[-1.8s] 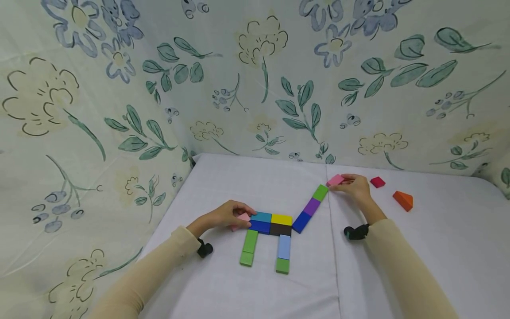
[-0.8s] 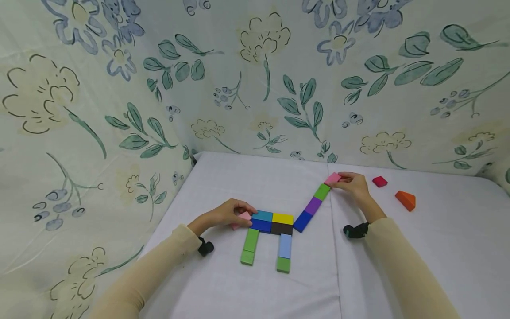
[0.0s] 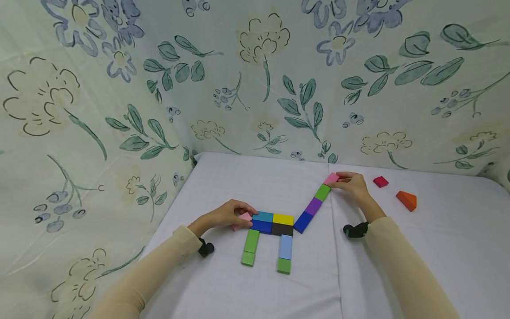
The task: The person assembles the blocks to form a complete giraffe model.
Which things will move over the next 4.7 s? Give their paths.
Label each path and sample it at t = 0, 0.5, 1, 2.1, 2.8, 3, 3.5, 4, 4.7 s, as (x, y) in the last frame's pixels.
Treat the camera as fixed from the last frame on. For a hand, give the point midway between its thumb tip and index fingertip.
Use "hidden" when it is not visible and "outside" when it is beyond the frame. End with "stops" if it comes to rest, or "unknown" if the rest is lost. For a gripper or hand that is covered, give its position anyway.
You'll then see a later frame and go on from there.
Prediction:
small red square block: (381, 182) (381, 182) (381, 182) (381, 182) (381, 181) (381, 181) (373, 178) (357, 172) (341, 172)
right hand: (338, 179) (338, 179) (345, 173) (387, 174) (389, 181) (389, 182) (380, 178) (364, 173) (348, 173)

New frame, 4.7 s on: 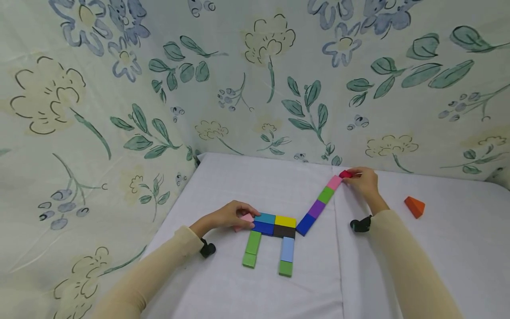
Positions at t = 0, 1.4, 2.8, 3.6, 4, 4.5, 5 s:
orange trapezoid block: (415, 206) (415, 206) (415, 206) (415, 206) (415, 206) (414, 206) (394, 193)
right hand: (352, 176) (350, 173) (352, 171) (419, 187) (428, 203) (428, 207) (405, 194)

